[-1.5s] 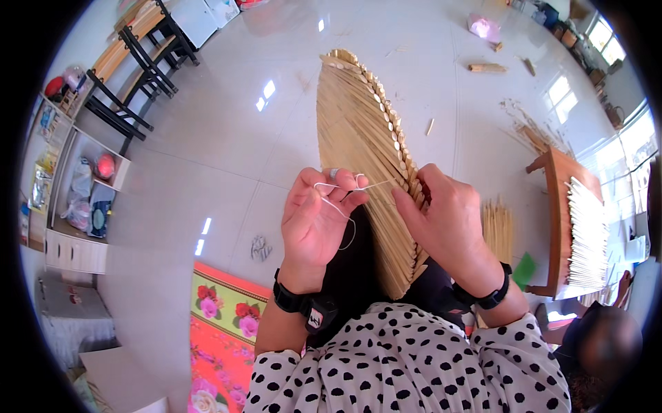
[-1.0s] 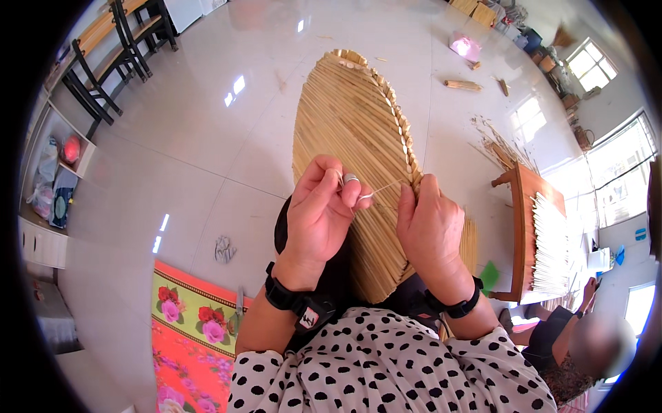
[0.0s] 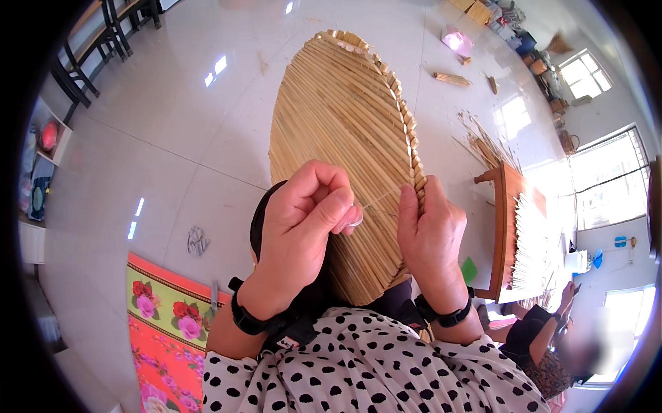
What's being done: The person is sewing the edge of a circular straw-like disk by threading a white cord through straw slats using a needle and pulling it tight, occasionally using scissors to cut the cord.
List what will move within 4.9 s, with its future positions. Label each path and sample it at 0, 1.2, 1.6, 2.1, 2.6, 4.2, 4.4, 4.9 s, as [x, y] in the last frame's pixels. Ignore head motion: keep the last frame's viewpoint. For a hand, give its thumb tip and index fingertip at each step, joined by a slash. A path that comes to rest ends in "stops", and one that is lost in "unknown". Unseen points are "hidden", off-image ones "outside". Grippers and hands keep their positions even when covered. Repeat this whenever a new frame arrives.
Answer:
round straw disk: [350, 160] [342, 163] [312, 151] [269, 148] [295, 151] [345, 162] [345, 166] [345, 169]
white cord: [358, 215] [300, 227] [335, 240] hidden hidden hidden [307, 221] [309, 226]
left hand: [346, 187]/[344, 197] [357, 226]/[377, 185] [335, 235]/[352, 184] [299, 291]/[278, 260] [329, 244]/[338, 199] [361, 181]/[366, 180] [230, 180]/[227, 151] [306, 192]/[304, 178]
right hand: [403, 189]/[419, 196] [421, 235]/[414, 203] [405, 276]/[386, 204] [382, 322]/[369, 226] [365, 302]/[375, 214] [399, 183]/[417, 194] [397, 181]/[416, 193] [392, 182]/[411, 194]

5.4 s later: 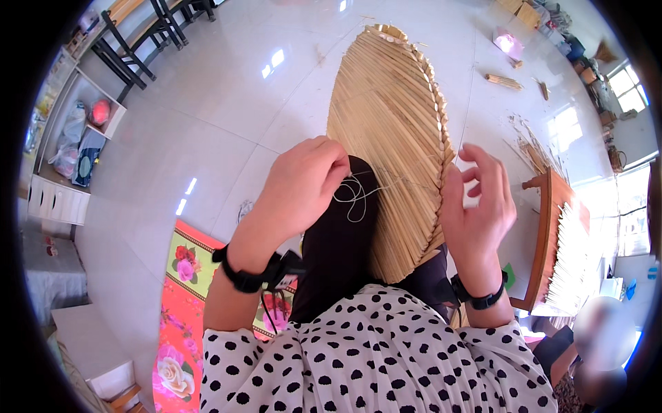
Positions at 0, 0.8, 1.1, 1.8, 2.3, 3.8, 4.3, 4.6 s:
white cord: [352, 192] [364, 215] [350, 199] [325, 214] [349, 219] [374, 218] stops
long metal needle: hidden [383, 234] [405, 241] [417, 178] [416, 222] [405, 171] [417, 164] [422, 167]
left hand: [338, 170]/[336, 168] [341, 211]/[352, 190] [383, 250]/[391, 237] [395, 192]/[399, 193] [407, 224]/[414, 224] [387, 168]/[389, 165] [390, 173]/[397, 164] [395, 174]/[401, 166]
right hand: [453, 165]/[468, 153] [409, 250]/[401, 242] [413, 248]/[410, 242] [461, 202]/[464, 180] [437, 226]/[429, 206] [428, 234]/[419, 215] [429, 236]/[423, 224] [427, 238]/[423, 225]

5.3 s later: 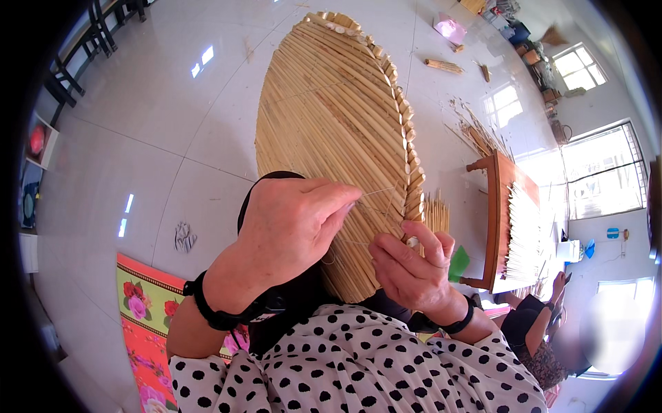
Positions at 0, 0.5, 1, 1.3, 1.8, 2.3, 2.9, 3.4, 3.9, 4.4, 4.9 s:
round straw disk: [341, 153] [343, 153] [342, 150] [340, 158] [329, 160] [287, 138] [284, 139] [285, 138] [289, 137] [284, 138] [281, 141]
white cord: [331, 256] [332, 256] [315, 266] [316, 257] [316, 249] hidden hidden hidden hidden hidden hidden
long metal needle: [376, 192] [377, 192] [375, 191] [372, 190] [338, 198] [274, 226] [283, 225] hidden hidden hidden hidden
left hand: [346, 202]/[353, 194] [345, 203]/[354, 193] [338, 200]/[349, 194] [335, 198]/[342, 190] [301, 209]/[324, 196] [251, 235]/[273, 213] [263, 230]/[287, 209] [266, 230]/[275, 216] [270, 225]/[282, 211] [274, 221]/[283, 207] [263, 227]/[277, 214]
right hand: [389, 259]/[382, 252] [387, 258]/[381, 253] [396, 267]/[390, 263] [421, 209]/[403, 191] [408, 250]/[373, 194] [366, 277]/[339, 214] [353, 286]/[344, 211] [363, 293]/[344, 215] [375, 298]/[342, 214] [359, 295]/[346, 211] [361, 295]/[351, 216]

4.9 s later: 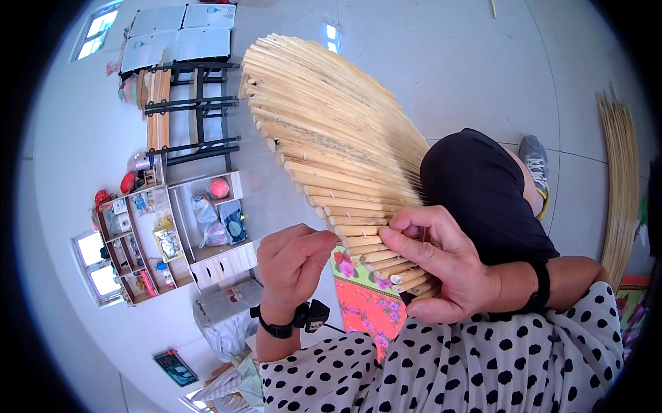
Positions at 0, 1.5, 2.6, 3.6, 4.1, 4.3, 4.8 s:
round straw disk: [335, 161] [341, 152] [348, 152] [380, 185] [363, 150] [340, 126] [368, 83]
white cord: hidden hidden hidden [370, 253] [355, 233] [349, 219] hidden
long metal needle: hidden hidden hidden hidden [333, 110] [311, 75] hidden
right hand: [405, 306]/[386, 234] [403, 305]/[389, 224] [405, 311]/[393, 226] [429, 235]/[405, 170] [430, 147]/[412, 90] [431, 137]/[404, 87] [378, 43]/[377, 22]

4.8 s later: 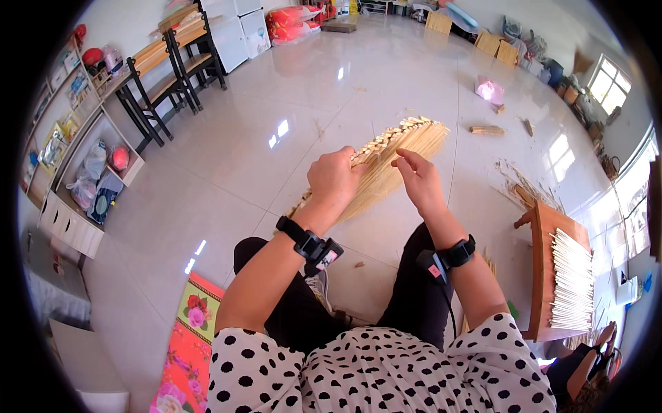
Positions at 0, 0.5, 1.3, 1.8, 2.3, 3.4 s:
round straw disk: [378, 170] [374, 188] [387, 215] [399, 207] [380, 210] [374, 207]
dark-handled pliers: hidden hidden [267, 348] [287, 342] [260, 296] [409, 255]
left hand: [364, 166]/[349, 164] [386, 251]/[382, 214] [251, 272]/[243, 259] [293, 346]/[288, 342] [256, 294]/[261, 297] [402, 272]/[394, 268]
right hand: [400, 158]/[399, 151] [399, 186]/[399, 187] [431, 214]/[442, 223] [450, 219]/[453, 215] [427, 219]/[431, 217] [419, 221]/[421, 217]

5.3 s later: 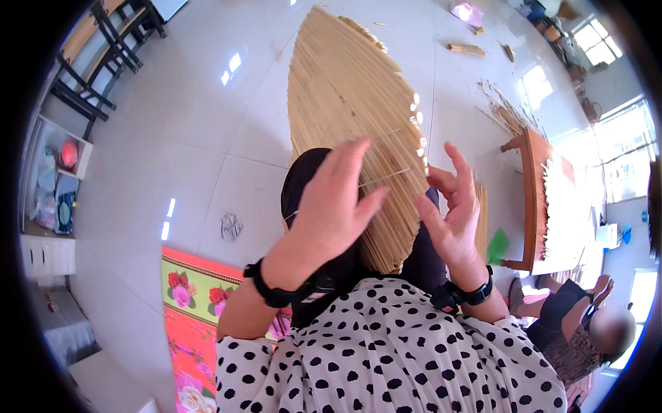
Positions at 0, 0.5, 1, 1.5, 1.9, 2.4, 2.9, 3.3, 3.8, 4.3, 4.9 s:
round straw disk: [357, 139] [363, 131] [350, 124] [335, 123] [335, 125] [328, 128] [326, 128] [320, 130] [302, 137] [311, 124] [310, 122]
white cord: [378, 181] [348, 194] [220, 232] [291, 205] [151, 228] [207, 226] [273, 224] [267, 224] [240, 231] [261, 221] [284, 213]
left hand: [375, 183]/[371, 149] [332, 163]/[343, 178] [70, 193]/[76, 195] [284, 209]/[288, 208] [77, 203]/[84, 214] [274, 236]/[282, 225] [256, 203]/[270, 240] [230, 199]/[271, 211] [209, 210]/[252, 160] [235, 206]/[273, 171] [330, 194]/[315, 171]
right hand: [419, 198]/[449, 147] [375, 236]/[405, 160] [376, 238]/[384, 177] [368, 250]/[374, 181] [368, 257]/[372, 184] [369, 263]/[370, 197] [371, 260]/[371, 195] [363, 261]/[361, 195] [355, 276]/[350, 206] [367, 272]/[359, 184] [348, 248]/[352, 181]

